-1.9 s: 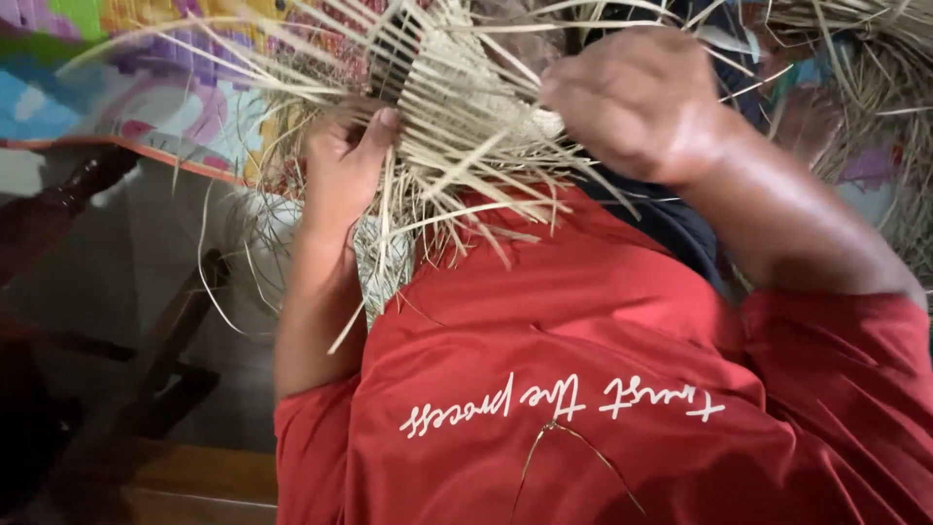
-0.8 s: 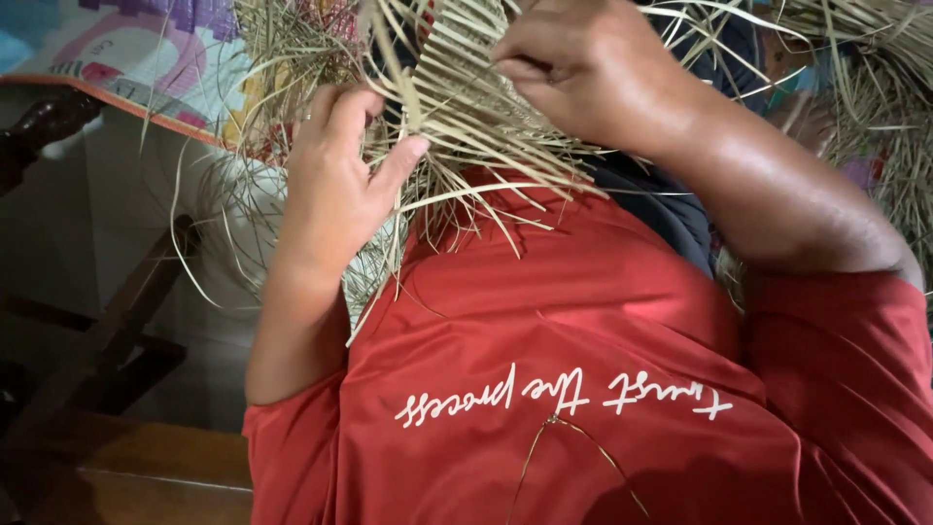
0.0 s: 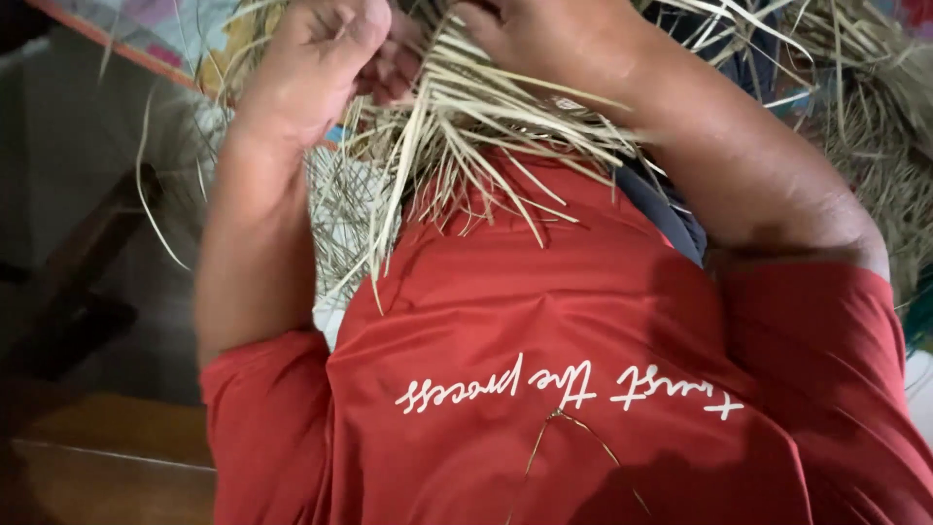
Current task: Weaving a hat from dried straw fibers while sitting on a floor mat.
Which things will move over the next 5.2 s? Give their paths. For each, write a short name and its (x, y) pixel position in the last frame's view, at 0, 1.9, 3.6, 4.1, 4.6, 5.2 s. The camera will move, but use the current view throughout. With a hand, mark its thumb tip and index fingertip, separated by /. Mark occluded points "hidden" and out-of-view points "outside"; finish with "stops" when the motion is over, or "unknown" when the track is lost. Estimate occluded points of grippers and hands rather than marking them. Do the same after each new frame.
partly woven straw hat: (474, 70) (467, 73) (496, 36) (504, 32) (506, 46) (504, 55)
left hand: (372, 7)/(400, 38) (387, 107)/(394, 126) (422, 29)/(416, 36) (425, 26)/(426, 51) (440, 33)/(438, 54) (429, 53)/(445, 43)

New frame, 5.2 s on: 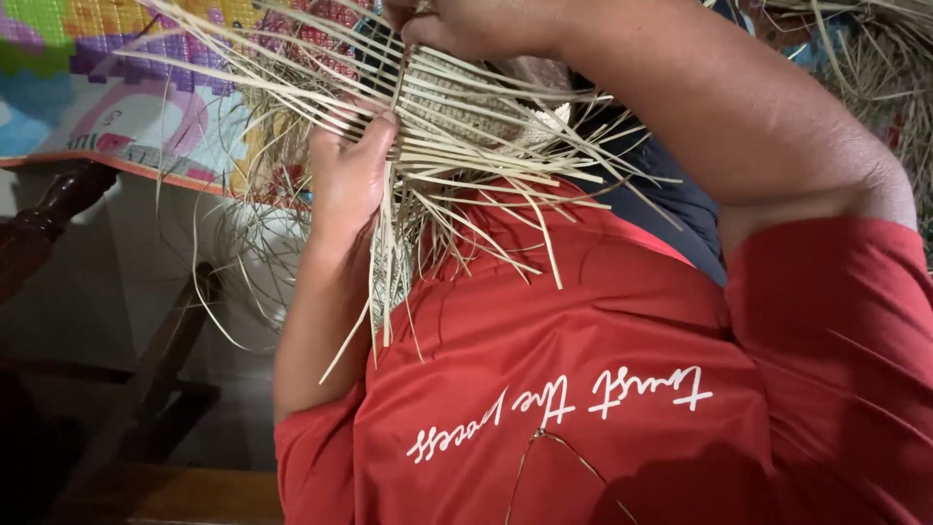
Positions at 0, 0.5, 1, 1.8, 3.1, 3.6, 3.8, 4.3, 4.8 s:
left hand: (387, 125)/(399, 114) (389, 122)/(402, 125) (400, 101)/(400, 103) (392, 107)/(396, 102) (398, 105)/(397, 105) (396, 104)/(397, 106) (400, 106)/(402, 112) (402, 115)/(402, 120) (403, 114)/(402, 136)
right hand: (408, 37)/(400, 34) (408, 54)/(409, 55) (410, 55)/(406, 59) unknown

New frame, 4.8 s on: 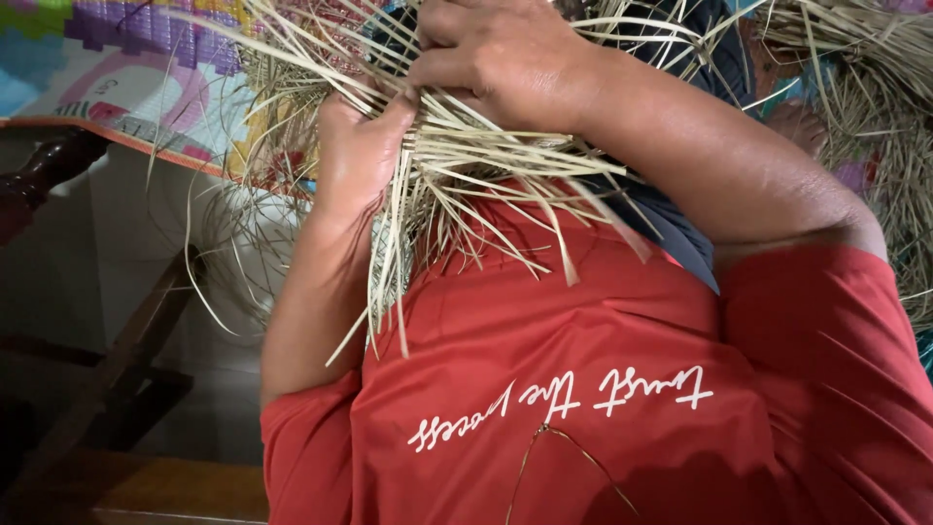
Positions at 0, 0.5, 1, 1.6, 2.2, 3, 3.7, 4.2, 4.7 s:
left hand: (417, 100)/(412, 122) (424, 103)/(429, 102) (409, 113)/(416, 100) (413, 96)/(416, 97) (420, 100)/(424, 90) (415, 105)/(413, 106) (409, 88)/(416, 95) (406, 74)/(412, 101) (408, 123)/(408, 130)
right hand: (449, 94)/(420, 79) (433, 95)/(418, 81) (441, 97)/(421, 88) (438, 111)/(436, 93) (428, 90)/(418, 76) (402, 71)/(414, 72) (451, 105)/(455, 96) (500, 127)/(490, 134) (466, 107)/(480, 104)

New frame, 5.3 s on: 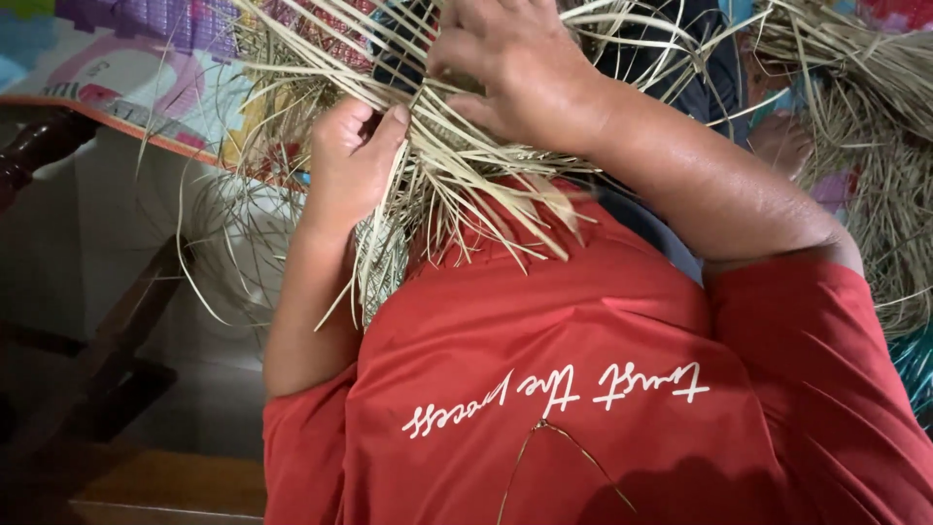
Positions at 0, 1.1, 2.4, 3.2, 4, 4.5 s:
left hand: (406, 113)/(407, 122) (416, 104)/(416, 109) (420, 104)/(416, 104) (403, 131)/(405, 135) (406, 126)/(407, 130) (405, 125)/(399, 121)
right hand: (458, 103)/(449, 79) (445, 114)/(427, 97) (414, 95)/(404, 79) (444, 121)/(423, 96) (436, 130)/(411, 115) (413, 113)/(387, 99)

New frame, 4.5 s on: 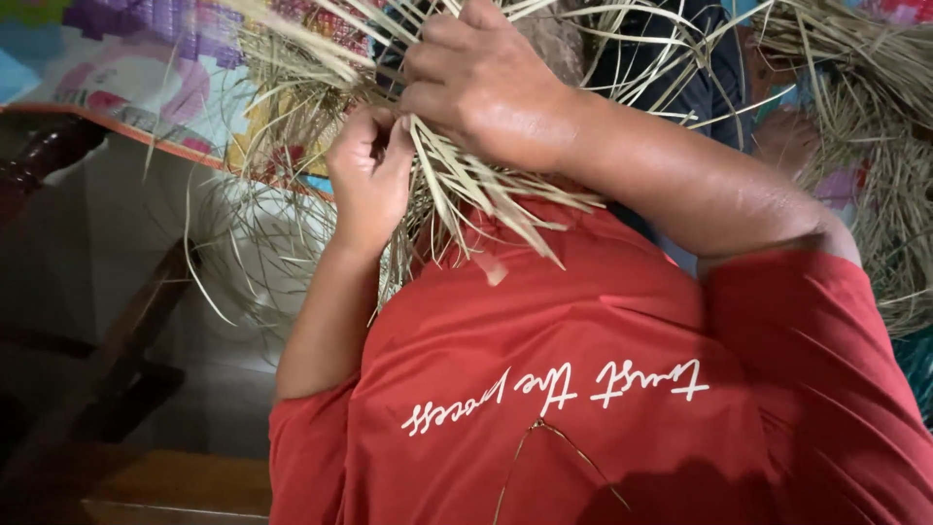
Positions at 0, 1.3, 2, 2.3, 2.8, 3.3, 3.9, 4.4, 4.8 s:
partly woven straw hat: (466, 105) (472, 108) (477, 111) (468, 107) (460, 101) (455, 105) (482, 91) (468, 81) (468, 81)
long single straw strand: hidden hidden hidden hidden hidden hidden (509, 110) (551, 129) (563, 124)
left hand: (409, 127)/(404, 124) (413, 115)/(418, 124) (421, 104)/(417, 110) (413, 94)/(414, 99) (420, 95)/(411, 97) (414, 122)/(403, 121) (476, 114)/(480, 107) (516, 126)/(527, 127) (523, 133)/(525, 136)
right hand: (417, 115)/(391, 102) (450, 110)/(431, 109) (455, 137)/(460, 126) (473, 94)/(466, 71) (470, 58)/(468, 42) (470, 106)/(481, 86) (554, 121)/(553, 122) (587, 140)/(585, 129) (603, 133)/(596, 121)

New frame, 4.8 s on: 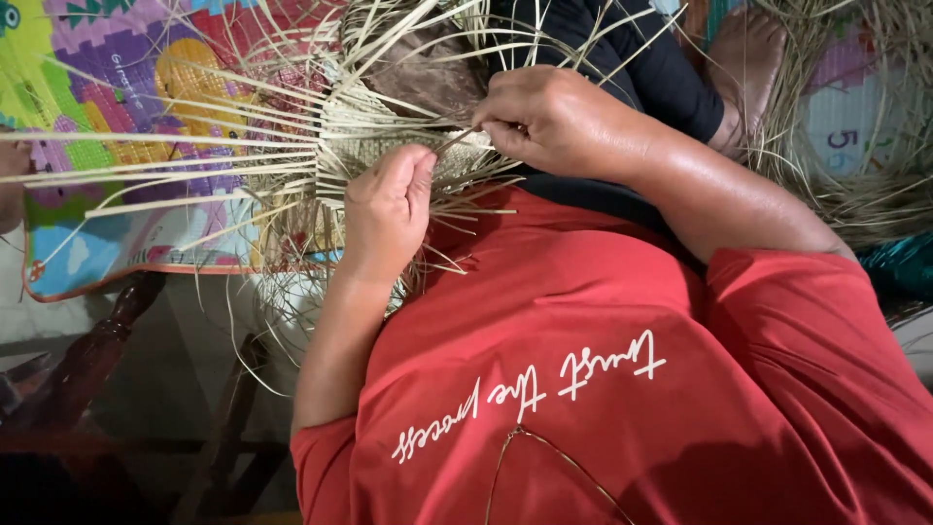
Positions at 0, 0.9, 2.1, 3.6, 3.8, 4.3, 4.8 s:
long single straw strand: (455, 139) hidden (416, 165) (430, 179) (429, 174) (501, 140) (531, 182)
left hand: (429, 159)/(427, 162) (432, 157)/(430, 170) (397, 174)/(383, 172) (421, 182)/(416, 196) (434, 179)/(417, 184) (427, 278)/(422, 300) (239, 369)/(245, 383)
right hand: (492, 133)/(480, 126) outside (444, 165)/(425, 148) (431, 160)/(460, 166) (436, 170)/(459, 174) outside outside

